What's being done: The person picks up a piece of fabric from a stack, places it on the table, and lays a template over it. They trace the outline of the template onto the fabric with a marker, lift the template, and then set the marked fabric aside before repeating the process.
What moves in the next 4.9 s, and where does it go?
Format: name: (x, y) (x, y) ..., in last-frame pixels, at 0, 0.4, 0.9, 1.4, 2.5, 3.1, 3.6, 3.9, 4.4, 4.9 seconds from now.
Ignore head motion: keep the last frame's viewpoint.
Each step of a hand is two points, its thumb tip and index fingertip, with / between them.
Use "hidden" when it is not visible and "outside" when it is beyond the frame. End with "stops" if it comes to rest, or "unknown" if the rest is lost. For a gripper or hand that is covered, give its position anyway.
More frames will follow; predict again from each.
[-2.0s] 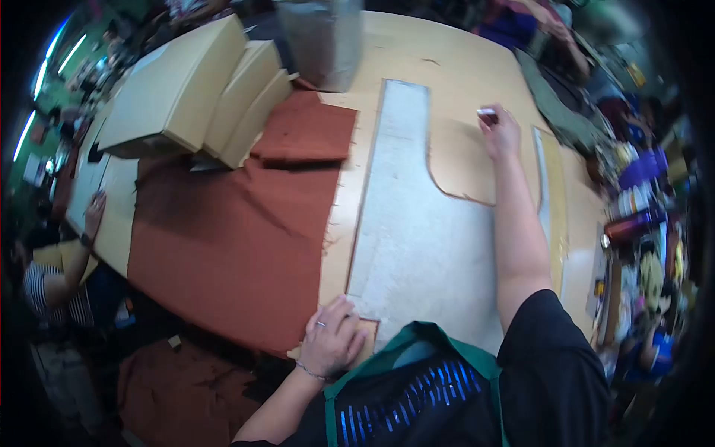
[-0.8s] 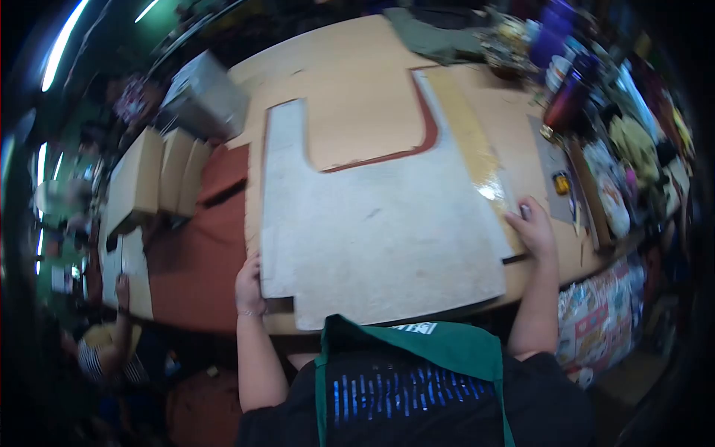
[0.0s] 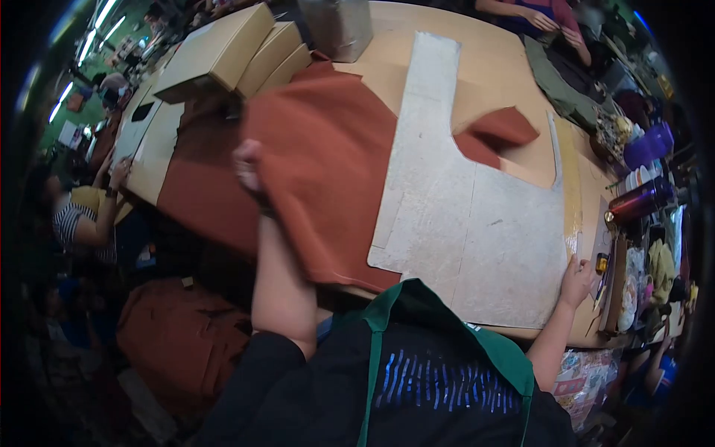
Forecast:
grey bag-shaped template with yellow tape: (480, 223) (493, 230) (494, 219) (498, 227) (494, 226) (491, 203) (494, 218) (494, 226) (431, 112) (431, 112)
rust-red fabric piece: (330, 168) (177, 277) (167, 336) stops
rust-red fabric piece: (207, 184) (207, 184) (207, 184) (233, 184) (228, 184) (224, 192) (220, 181) (223, 176) (222, 177) (254, 176)
left hand: (260, 145)/(257, 134) (152, 311)/(146, 313) (153, 408)/(149, 416) (292, 225)/(275, 219) (283, 215)/(278, 219) (283, 205)/(269, 214) (278, 204)/(274, 211) (261, 191)/(258, 192) (266, 189)/(258, 191) (261, 178)/(248, 172)
right hand: (575, 257)/(583, 263) (575, 256)/(584, 262) (576, 254)/(585, 262) (576, 256)/(584, 263) (576, 254)/(585, 262) (577, 254)/(585, 257) (576, 254)/(584, 260) (577, 254)/(589, 258) (291, 195)/(302, 200) (296, 128)/(294, 123)

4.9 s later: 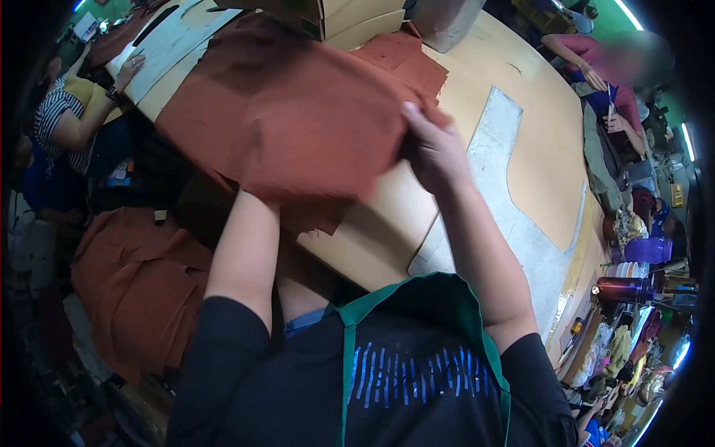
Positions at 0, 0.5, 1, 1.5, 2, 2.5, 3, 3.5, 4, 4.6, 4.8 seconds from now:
grey bag-shaped template with yellow tape: (520, 240) (520, 240) (520, 240) (520, 240) (520, 240) (520, 240) (520, 240) (520, 240) (579, 300) (583, 314) (611, 313)
small white marker: hidden hidden hidden (543, 353) (567, 378) (580, 343) (589, 309) (551, 335) (565, 330) (582, 324) (607, 340)
rust-red fabric piece: (307, 129) (498, 270) (479, 268) (476, 273) (488, 289) (616, 146) (528, 207) (479, 252) (482, 246) (470, 241) (469, 232)
left hand: (313, 133)/(296, 119) (307, 113)/(286, 97) (427, 250)/(410, 237) (435, 245)/(427, 233) (454, 236)/(441, 229) (565, 9)/(564, 10) (450, 153)/(444, 126) (410, 227)/(406, 181) (465, 301)/(481, 263) (437, 229)/(437, 181) (437, 238)/(444, 189)
right hand: (416, 106)/(407, 95) (593, 314)/(592, 301) (548, 341)/(552, 332) (539, 344)/(542, 339) (564, 371)/(567, 355) (670, 259)/(672, 248) (586, 298)/(590, 289) (546, 327)/(559, 324) (557, 318)/(565, 323) (579, 314)/(583, 308) (605, 327)/(608, 321)

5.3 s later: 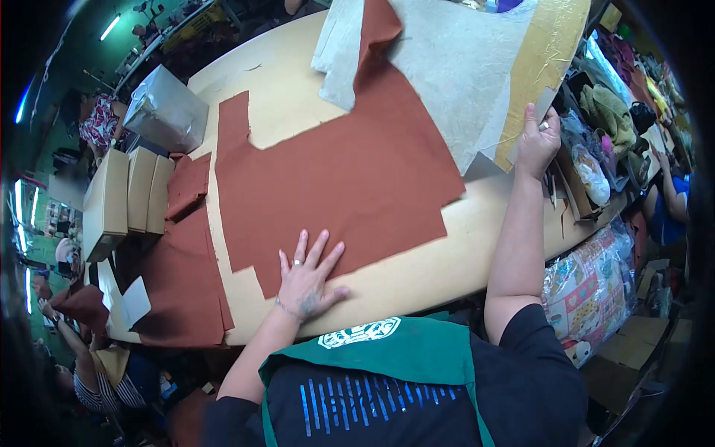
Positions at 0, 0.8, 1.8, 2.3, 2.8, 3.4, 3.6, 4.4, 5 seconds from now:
grey bag-shaped template with yellow tape: (458, 67) (522, 61) (295, 172) (376, 173) (282, 240) (331, 212) (330, 213) (335, 212) (329, 217)
small white marker: (545, 126) (550, 146) (612, 244) hidden hidden hidden hidden (468, 169) (464, 174)
rust-red fabric piece: (335, 190) (383, 233) (352, 226) (335, 222) (368, 293) stops
left hand: (352, 294)/(339, 250) (436, 141)/(413, 110) unknown
right hand: (530, 105)/(533, 100) (538, 124)/(548, 124) (612, 220)/(617, 211) (628, 236)/(633, 215) (563, 224)/(560, 198) (447, 167)/(459, 155) (446, 168)/(460, 155) (452, 177)/(460, 165) (453, 183)/(459, 165)

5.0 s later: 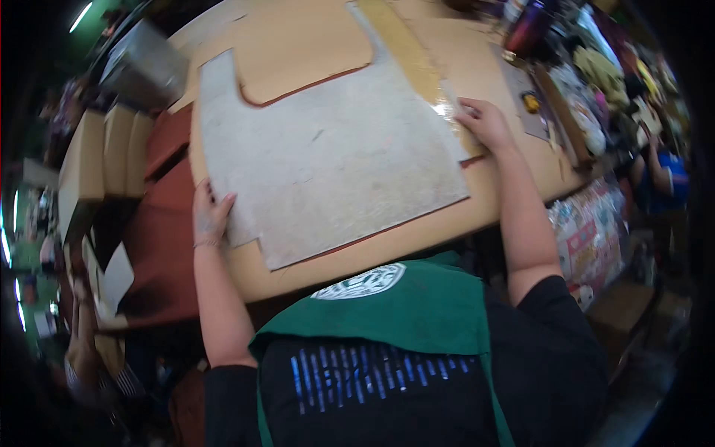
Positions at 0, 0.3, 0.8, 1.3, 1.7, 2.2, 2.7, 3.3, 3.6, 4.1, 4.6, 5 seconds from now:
grey bag-shaped template with yellow tape: (330, 151) (316, 154) (316, 154) (315, 156) (328, 153) (330, 151) (319, 150) stops

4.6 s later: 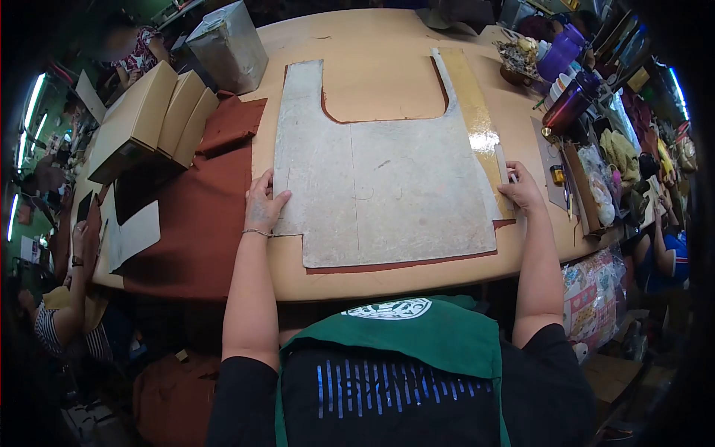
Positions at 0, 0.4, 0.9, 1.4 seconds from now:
small white marker: (513, 177) (514, 179) (510, 181) (525, 208)
left hand: (287, 195)/(272, 171) (288, 193)/(273, 170) (288, 194)/(273, 172) (277, 228)/(269, 212)
right hand: (499, 189)/(501, 167) (499, 190)/(501, 168) (498, 191)/(503, 170) (509, 213)/(515, 203)

